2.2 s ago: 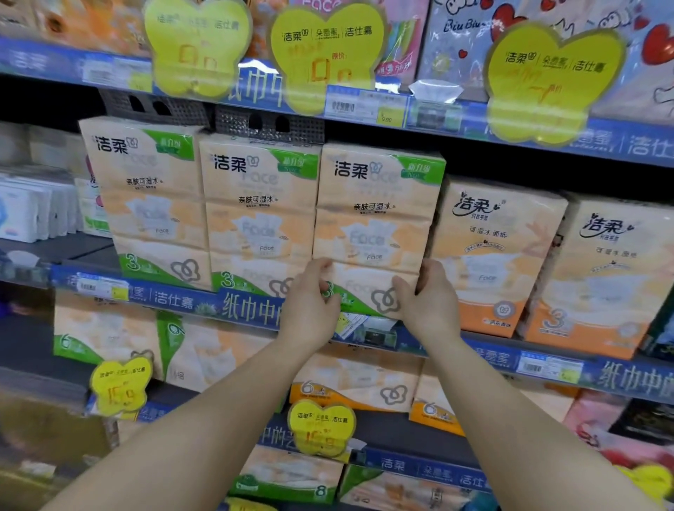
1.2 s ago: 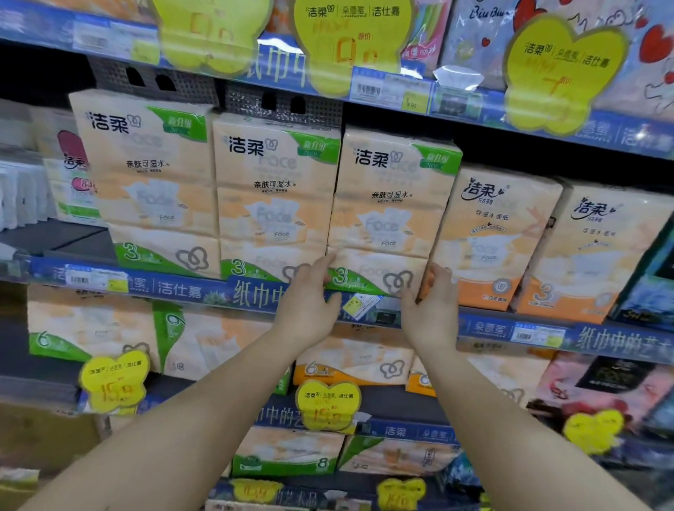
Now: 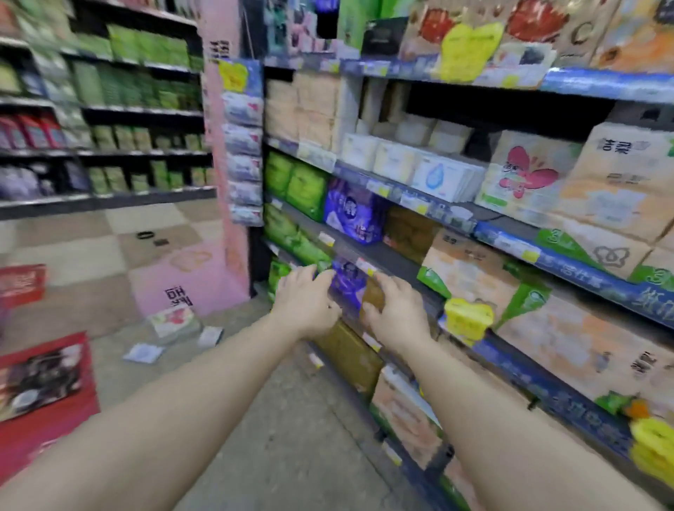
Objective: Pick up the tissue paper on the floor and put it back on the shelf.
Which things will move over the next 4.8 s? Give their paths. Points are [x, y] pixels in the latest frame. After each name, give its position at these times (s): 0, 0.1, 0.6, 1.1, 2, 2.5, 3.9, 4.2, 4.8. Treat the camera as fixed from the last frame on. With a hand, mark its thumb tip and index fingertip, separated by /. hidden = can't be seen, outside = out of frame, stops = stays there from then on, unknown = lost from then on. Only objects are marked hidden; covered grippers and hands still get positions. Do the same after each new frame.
small beige and white Face tissue pack: [211, 336] [211, 336] [211, 336] [211, 336] [211, 336] [211, 336] [205, 217] [247, 201] [364, 191]
left hand: [341, 307]/[331, 270] [282, 293]/[273, 257] [119, 259]/[110, 233] [123, 236]/[110, 223] [162, 259]/[159, 256] [188, 310]/[181, 311] [190, 213]/[189, 210] [233, 194]/[233, 192] [347, 179]/[348, 179]
right hand: [364, 302]/[376, 273] [303, 289]/[314, 260] [157, 259]/[168, 238] [159, 232]/[164, 221] [189, 257]/[196, 255] [203, 300]/[204, 299] [211, 216]/[212, 218] [252, 201]/[252, 201] [361, 189]/[371, 201]

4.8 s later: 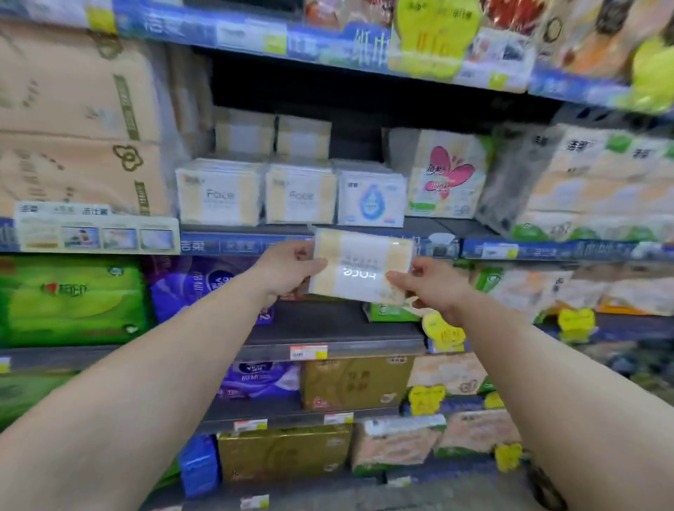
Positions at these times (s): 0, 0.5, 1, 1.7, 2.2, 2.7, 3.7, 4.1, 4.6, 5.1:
small beige and white Face tissue pack: [360, 267] [308, 192] [307, 176] [306, 192] stops
left hand: [323, 263]/[327, 261] [275, 192]/[273, 185] [281, 178]/[277, 169] [284, 182]/[264, 149] [276, 218]/[261, 177] [257, 236]/[230, 207] unknown
right hand: [386, 273]/[396, 280] [333, 199]/[336, 193] [313, 176]/[324, 153] [326, 192]/[332, 189] [325, 214]/[335, 214] [315, 205]/[319, 192] outside outside outside outside

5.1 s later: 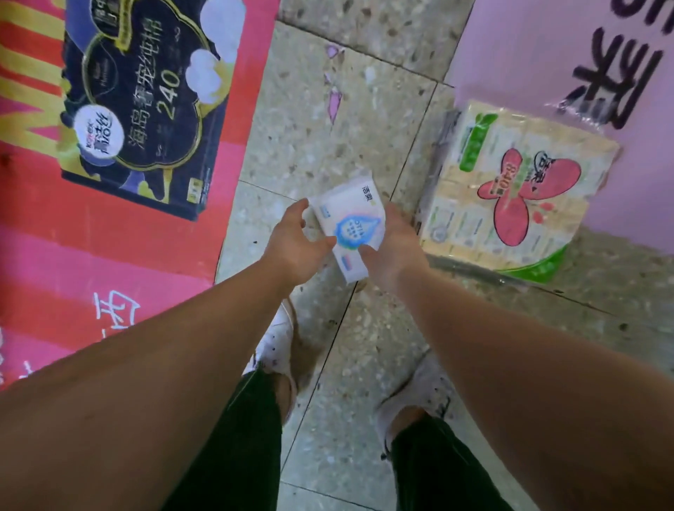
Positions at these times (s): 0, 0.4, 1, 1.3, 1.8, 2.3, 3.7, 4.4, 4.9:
small white tissue pack with blue water drop: [353, 227] [338, 282] [340, 300] [331, 284] hidden hidden hidden hidden hidden
left hand: [332, 235]/[302, 198] [322, 238]/[319, 216] [324, 297]/[315, 269] [313, 278]/[303, 271] unknown
right hand: [364, 244]/[390, 201] [370, 254]/[368, 248] [355, 302]/[378, 302] [371, 276]/[375, 270] unknown

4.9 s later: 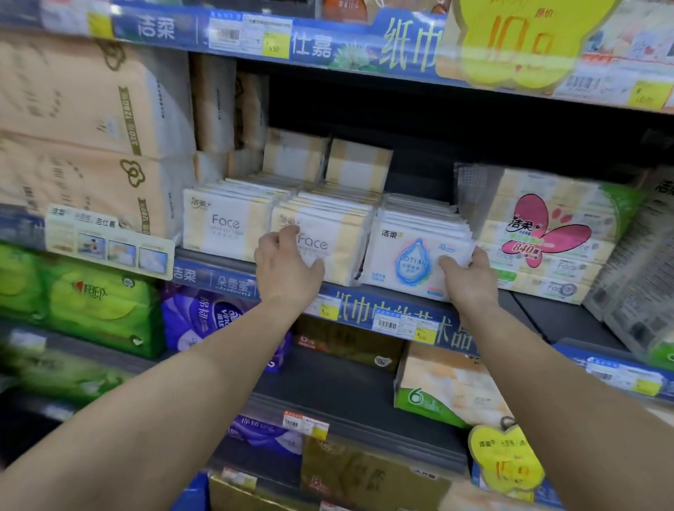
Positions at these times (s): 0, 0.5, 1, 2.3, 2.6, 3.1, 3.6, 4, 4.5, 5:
left hand: [318, 258]/[292, 226] [292, 258]/[261, 225] outside outside outside outside outside outside outside outside/[336, 415]
right hand: [440, 253]/[455, 246] [346, 241]/[365, 210] outside outside outside outside outside outside outside outside

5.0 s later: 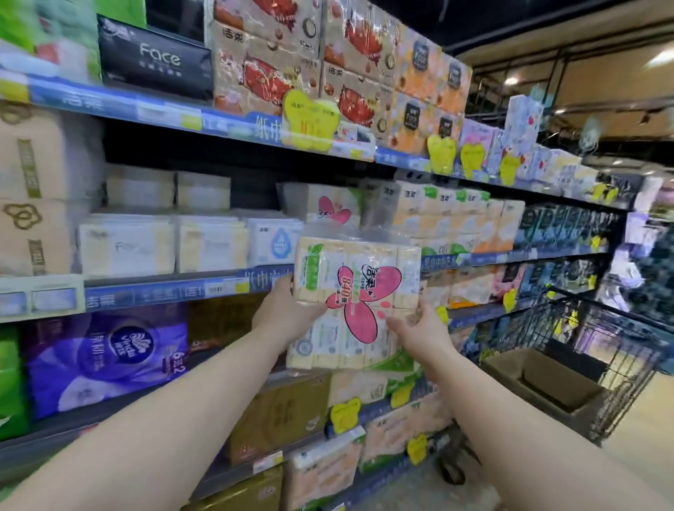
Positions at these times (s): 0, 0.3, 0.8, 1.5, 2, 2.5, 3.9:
tissue multipack with pink butterfly: [356, 303] [371, 247] [352, 212] [354, 207] [347, 220] [346, 222] [340, 221]
left hand: [332, 302]/[309, 284] [342, 244]/[337, 231] [340, 229]/[324, 223] [357, 235]/[351, 237] [346, 243]/[344, 251] [335, 241]/[316, 218] [332, 251]/[329, 226]
right hand: [389, 314]/[407, 299] [396, 255]/[412, 246] [383, 208]/[389, 188] [384, 193]/[379, 168] [368, 200]/[359, 180] [366, 236]/[364, 217] [353, 253]/[347, 241]

